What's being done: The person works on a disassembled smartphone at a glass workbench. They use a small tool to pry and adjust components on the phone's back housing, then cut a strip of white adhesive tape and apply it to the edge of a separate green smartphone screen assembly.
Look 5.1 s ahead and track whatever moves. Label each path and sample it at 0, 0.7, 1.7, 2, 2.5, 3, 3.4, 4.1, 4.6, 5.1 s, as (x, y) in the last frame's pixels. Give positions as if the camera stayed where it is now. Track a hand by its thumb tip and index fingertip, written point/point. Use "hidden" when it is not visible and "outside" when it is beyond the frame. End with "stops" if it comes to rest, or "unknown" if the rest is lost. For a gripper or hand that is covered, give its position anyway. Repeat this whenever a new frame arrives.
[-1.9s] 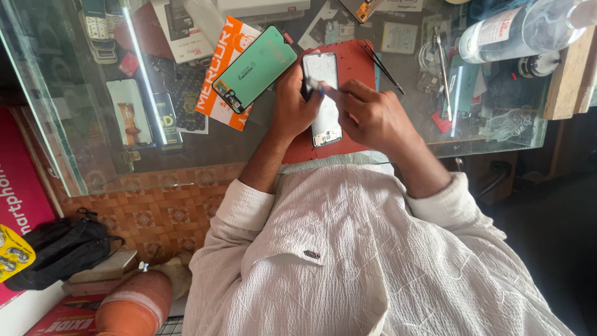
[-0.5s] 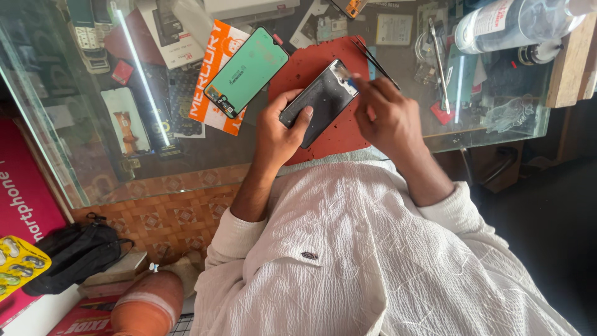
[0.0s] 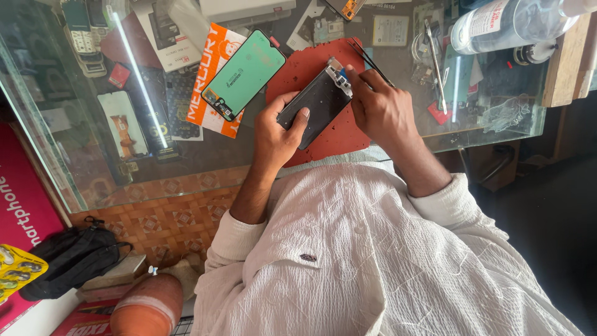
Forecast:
black phone housing: (316, 104) (319, 106) (289, 110) (288, 114) (300, 121) (305, 119) stops
blue-handled brush: (347, 77) (363, 85) (407, 80) stops
black tweezers: (372, 63) (372, 63) (358, 56) (343, 128) (329, 117) (322, 76) (319, 77) (313, 77) hidden hidden
left hand: (307, 109)/(302, 96) (307, 109)/(302, 95) (270, 105)/(244, 76) (282, 83)/(274, 79) (298, 90)/(290, 81) (297, 84)/(291, 77) (298, 85)/(291, 80) stops
right hand: (355, 92)/(347, 69) (374, 100)/(366, 82) (366, 67)/(367, 62) (348, 77)/(345, 73) (328, 124)/(337, 115) (327, 82)/(321, 72) (323, 85)/(311, 70) (318, 88)/(309, 73) stops

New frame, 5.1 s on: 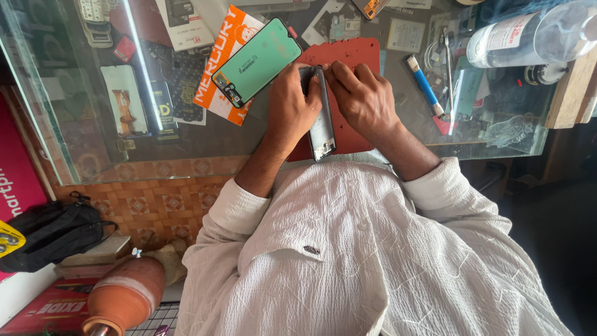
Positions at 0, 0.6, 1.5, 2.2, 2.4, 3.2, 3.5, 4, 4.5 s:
black phone housing: (320, 114) (316, 115) (312, 97) (313, 101) (314, 102) (312, 104) (314, 98) (318, 94) (302, 80)
black tweezers: hidden (326, 71) hidden (361, 108) (359, 108) (395, 57) (404, 57) stops
left hand: (317, 76)/(310, 75) (314, 77)/(306, 75) (302, 68)/(295, 57) (307, 98)/(288, 80) (311, 100)/(290, 85) (294, 113)/(272, 99) (294, 116)/(271, 98) (327, 131)/(281, 86) (337, 113)/(331, 106)
right hand: (336, 83)/(326, 66) (334, 84)/(325, 70) (394, 104)/(389, 82) (365, 115)/(360, 104) (365, 117)/(358, 105) (388, 99)/(402, 62) (416, 136)/(412, 127) (429, 156)/(429, 152) (435, 119)/(434, 119)

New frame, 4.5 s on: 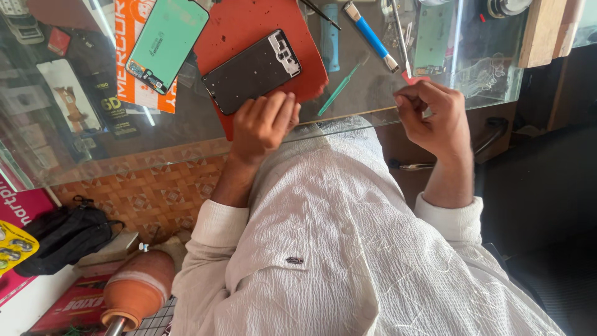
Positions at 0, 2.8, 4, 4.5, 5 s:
black phone housing: (251, 72) (246, 52) (215, 68) (179, 86) (179, 86)
red rubber mat: (259, 58) (269, 39) (236, 65) (192, 75) (205, 85)
green phone screen assembly: (168, 43) (168, 43) (149, 57) (109, 69) (109, 69)
orange Mercury packet: (145, 51) (145, 51) (136, 74) (95, 88) (95, 88)
left hand: (296, 102)/(288, 95) (272, 86)/(268, 83) (273, 120)/(263, 110) (226, 126)/(211, 116) (278, 117)/(261, 98)

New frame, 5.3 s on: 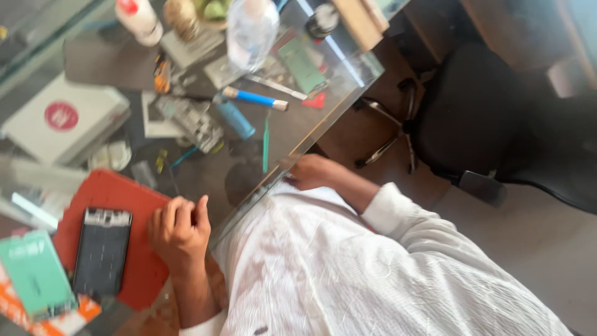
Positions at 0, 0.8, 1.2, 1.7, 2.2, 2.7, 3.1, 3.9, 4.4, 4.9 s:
white tape roll: hidden hidden hidden (238, 141) (260, 146) (289, 191) (250, 193) (237, 199) (226, 198) (225, 199)
left hand: (204, 194)/(192, 208) (202, 187)/(200, 212) (204, 190)/(203, 212) (203, 184)/(201, 209) (204, 182)/(200, 206) (265, 207)/(246, 183) (250, 198)/(244, 176) (231, 214)/(227, 195) (234, 216)/(223, 205) (242, 212)/(222, 211)
right hand: (285, 182)/(288, 172) (226, 171)/(207, 148) (219, 159)/(203, 146) (240, 150)/(238, 139) (263, 157)/(257, 145) (293, 194)/(298, 191) (272, 191)/(266, 192) (256, 188)/(244, 186) (245, 198)/(241, 180) (245, 199)/(239, 188)

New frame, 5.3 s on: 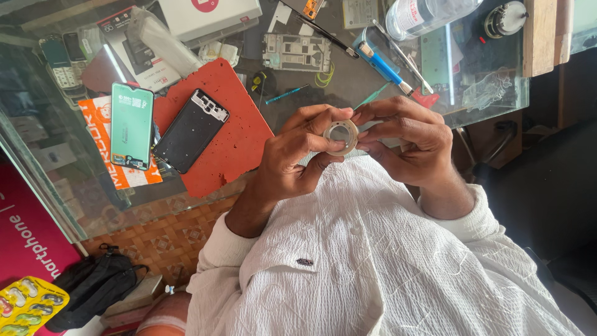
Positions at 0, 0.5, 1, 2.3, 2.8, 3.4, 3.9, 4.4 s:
white tape roll: (340, 136) (341, 139) (348, 125) (302, 95) (302, 98) (329, 137) (336, 142) (357, 136)
left hand: (346, 156)/(339, 145) (346, 161)/(338, 148) (351, 148)/(345, 126) (308, 94)/(295, 98) (310, 98)/(295, 100) (333, 143)/(330, 134) (343, 149)/(338, 136) (354, 145)/(358, 130)
right hand: (356, 143)/(364, 133) (356, 148)/(367, 128) (367, 118)/(372, 112) (325, 176)/(316, 130) (379, 147)/(416, 116) (371, 158)/(375, 155) (365, 140)/(354, 140) (391, 122)/(400, 123)

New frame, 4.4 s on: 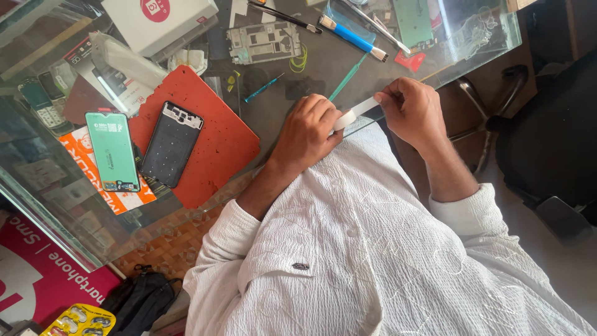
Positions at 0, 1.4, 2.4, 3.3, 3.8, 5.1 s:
white tape roll: (342, 120) (348, 119) (341, 115) (340, 116) (335, 119) (327, 118)
thin metal scalpel: (381, 27) (381, 27) (381, 27) (381, 27) (351, 25) (338, 42)
left hand: (340, 131)/(340, 115) (344, 128)/(349, 110) (338, 127)/(346, 102) (334, 125)/(345, 105) (336, 129)/(340, 107) (331, 125)/(330, 107)
right hand: (377, 98)/(387, 97) (389, 118)/(380, 81) (373, 123)/(366, 83) (394, 112)/(375, 82) (380, 47)/(382, 45) (376, 38)/(372, 31)

